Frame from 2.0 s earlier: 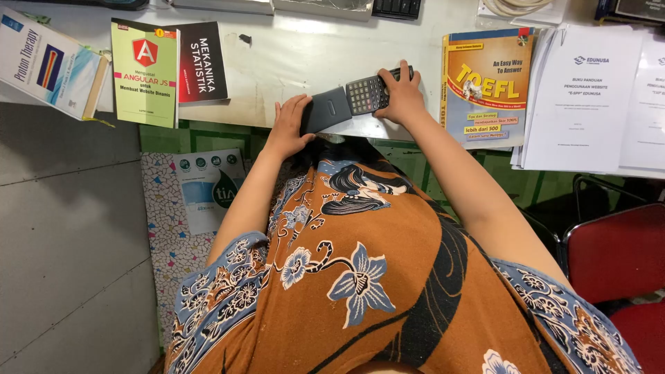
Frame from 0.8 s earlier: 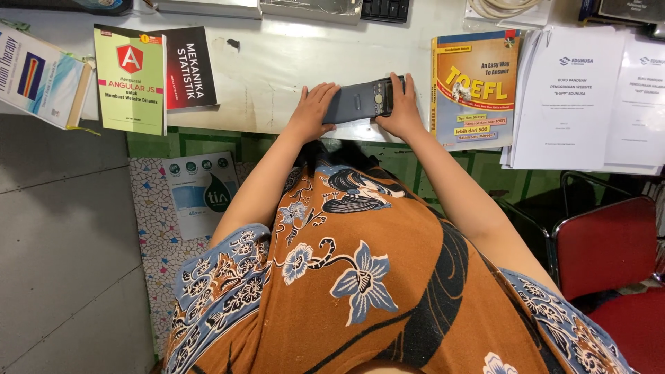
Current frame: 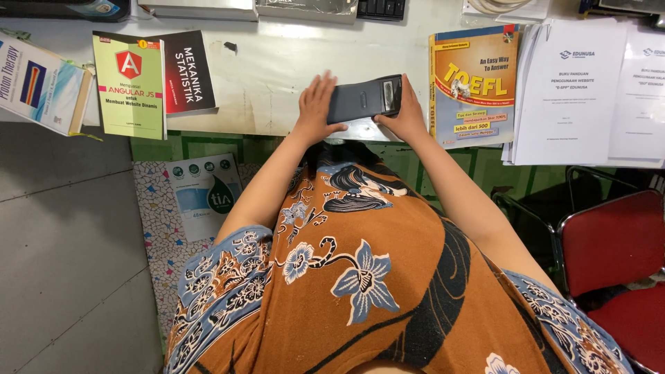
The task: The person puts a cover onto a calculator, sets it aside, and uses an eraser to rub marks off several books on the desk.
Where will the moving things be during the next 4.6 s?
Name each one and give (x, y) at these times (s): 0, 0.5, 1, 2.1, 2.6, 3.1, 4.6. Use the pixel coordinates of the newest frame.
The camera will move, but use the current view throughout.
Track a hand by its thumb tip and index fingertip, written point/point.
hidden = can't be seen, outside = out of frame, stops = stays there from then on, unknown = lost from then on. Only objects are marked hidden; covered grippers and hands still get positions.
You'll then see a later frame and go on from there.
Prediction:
dark grey calculator cover: (351, 102) (343, 104) (344, 105) (346, 105) (345, 100) (351, 110) (358, 125)
left hand: (346, 130)/(334, 79) (344, 121)/(303, 93) (346, 125)/(303, 93) (348, 125)/(307, 93) (348, 131)/(331, 74) (351, 131)/(341, 98) (351, 92)/(347, 94)
right hand: (376, 120)/(407, 74) (356, 124)/(403, 90) (359, 115)/(401, 92) (362, 114)/(399, 91) (356, 124)/(397, 91) (362, 111)/(391, 93) (365, 93)/(363, 97)

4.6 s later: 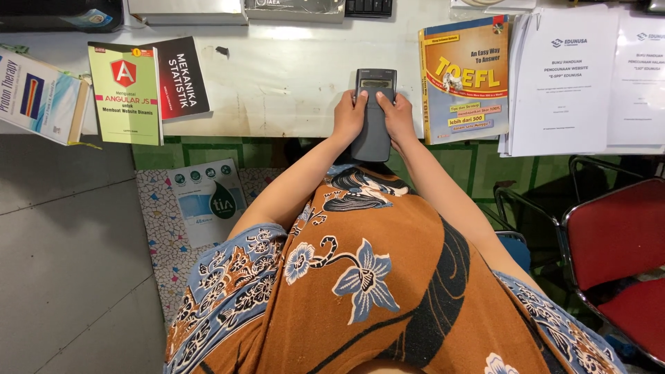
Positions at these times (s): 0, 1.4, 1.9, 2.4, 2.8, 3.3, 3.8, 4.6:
dark scientific calculator: (374, 107) (376, 102) (375, 105) (377, 101) (363, 93) (354, 83) (370, 92) (372, 98)
dark grey calculator cover: (372, 126) (375, 123) (374, 130) (377, 129) (372, 113) (374, 104) (370, 96) (372, 99)
left hand: (365, 93)/(359, 94) (371, 82)/(366, 103) (369, 89)/(371, 94) (366, 84)/(370, 88) (351, 79)/(358, 83) (324, 65)/(354, 60) (342, 69)/(371, 67) (348, 71)/(375, 69)
right hand: (379, 93)/(377, 97) (384, 82)/(387, 105) (381, 95)/(376, 101) (382, 90)/(386, 89) (356, 131)/(394, 87) (365, 139)/(392, 88) (360, 124)/(382, 79) (359, 122)/(383, 78)

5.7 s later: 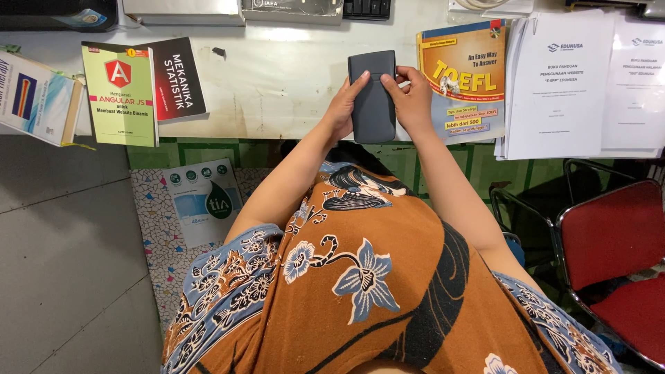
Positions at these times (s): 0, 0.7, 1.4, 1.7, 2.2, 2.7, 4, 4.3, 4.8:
dark scientific calculator: (373, 96) (371, 99) (362, 84) (361, 81) (358, 81) (364, 86) (367, 84) (365, 87) (361, 83)
dark grey calculator cover: (373, 97) (371, 100) (362, 84) (364, 85) (365, 86) (365, 86) (368, 85) (367, 88) (369, 94)
left hand: (365, 74)/(372, 71) (370, 77)/(372, 75) (326, 61)/(366, 60) (324, 62)/(364, 57) (322, 62)/(363, 58) (329, 64)/(368, 62) (334, 66)/(371, 64) (331, 65)/(368, 63) (325, 63)/(364, 61)
right hand: (383, 78)/(393, 70) (388, 79)/(389, 76) (358, 119)/(376, 79) (360, 119)/(377, 83) (362, 119)/(379, 84) (359, 119)/(376, 82) (358, 118)/(377, 80) (358, 122)/(379, 83) (363, 131)/(380, 94)

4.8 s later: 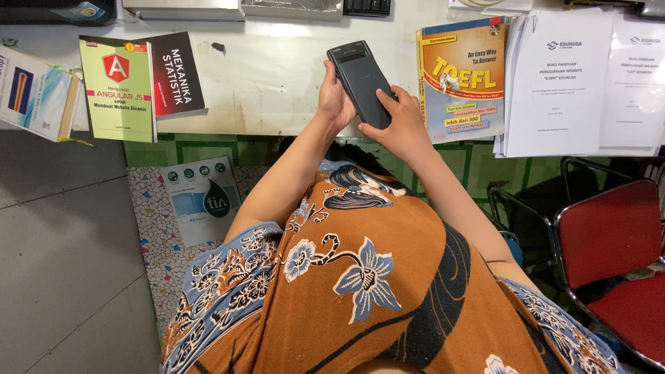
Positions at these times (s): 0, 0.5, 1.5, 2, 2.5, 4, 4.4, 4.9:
dark scientific calculator: (361, 81) (362, 81) (354, 69) (340, 67) (345, 64) stops
dark grey calculator cover: (369, 92) (369, 92) (379, 84) (401, 82) (381, 85) (362, 94) stops
left hand: (326, 61)/(364, 59) (327, 60)/(365, 58) (329, 53)/(346, 53) (309, 50)/(313, 54) (321, 46)/(319, 46) (303, 54)/(347, 42) (308, 53)/(353, 43) (306, 52)/(354, 43)
right hand: (362, 130)/(381, 93) (362, 129)/(380, 90) (380, 106)/(388, 82) (433, 88)/(406, 80) (394, 100)/(385, 86) (362, 130)/(370, 94) stops

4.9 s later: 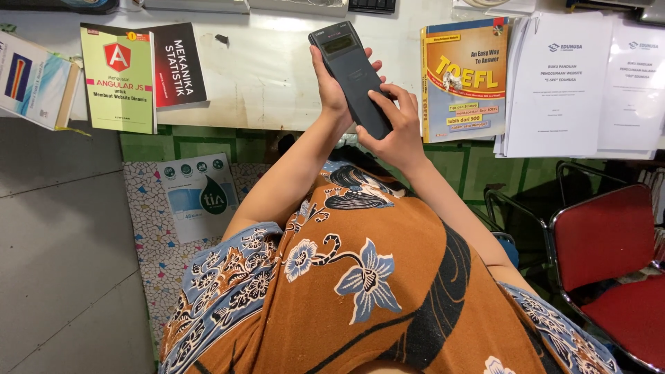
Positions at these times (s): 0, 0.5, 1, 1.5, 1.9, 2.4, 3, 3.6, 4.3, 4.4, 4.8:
dark scientific calculator: (348, 66) (346, 64) (351, 67) (378, 64) (430, 23) outside outside outside outside outside outside
dark grey calculator cover: (365, 93) (361, 91) (368, 96) (383, 88) (426, 45) (427, 4) outside outside outside outside outside
left hand: (310, 52)/(358, 43) (311, 52)/(359, 45) (308, 55)/(356, 41) (337, 54)/(371, 57) (362, 107)/(342, 72) (335, 133)/(332, 72) stops
right hand: (360, 131)/(370, 95) (359, 129)/(372, 94) (379, 102)/(391, 77) (392, 107)/(389, 94) (427, 66)/(426, 57) (425, 30)/(428, 23) (418, 34)/(433, 14) (417, 23)/(433, 18) (417, 2)/(427, 18) (415, 5)/outside (420, 9)/outside

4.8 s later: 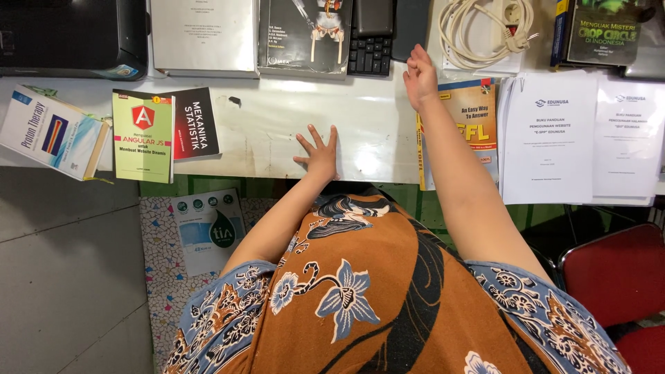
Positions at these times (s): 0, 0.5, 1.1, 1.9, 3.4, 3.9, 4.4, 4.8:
small whitish eraser: hidden hidden (433, 142) (409, 163) (381, 168) (377, 170) (368, 168) (365, 171)
black and red Mekanika Statistik book: (194, 123) (194, 123) (194, 123) (194, 123) (257, 135) (318, 143) (330, 136) (324, 137)
green Angular JS book: (143, 136) (143, 136) (143, 136) (143, 136) (212, 147) (274, 156) (289, 157) (281, 156)
small black clip: (235, 101) (235, 101) (235, 101) (235, 101) (283, 112) (341, 124) (352, 116) (354, 110)
left hand: (339, 180)/(334, 126) (339, 179)/(335, 126) (341, 180)/(337, 127) (344, 158)/(333, 137) (281, 147)/(283, 135) (343, 155)/(343, 149) (358, 150)/(359, 144) (348, 139)/(348, 131)
right hand: (412, 63)/(417, 46) (426, 118)/(437, 93) (434, 145)/(437, 127) (407, 160)/(408, 157) (382, 166)/(383, 162) (380, 167)/(380, 163) (372, 168)/(371, 161) (370, 170)/(370, 165)

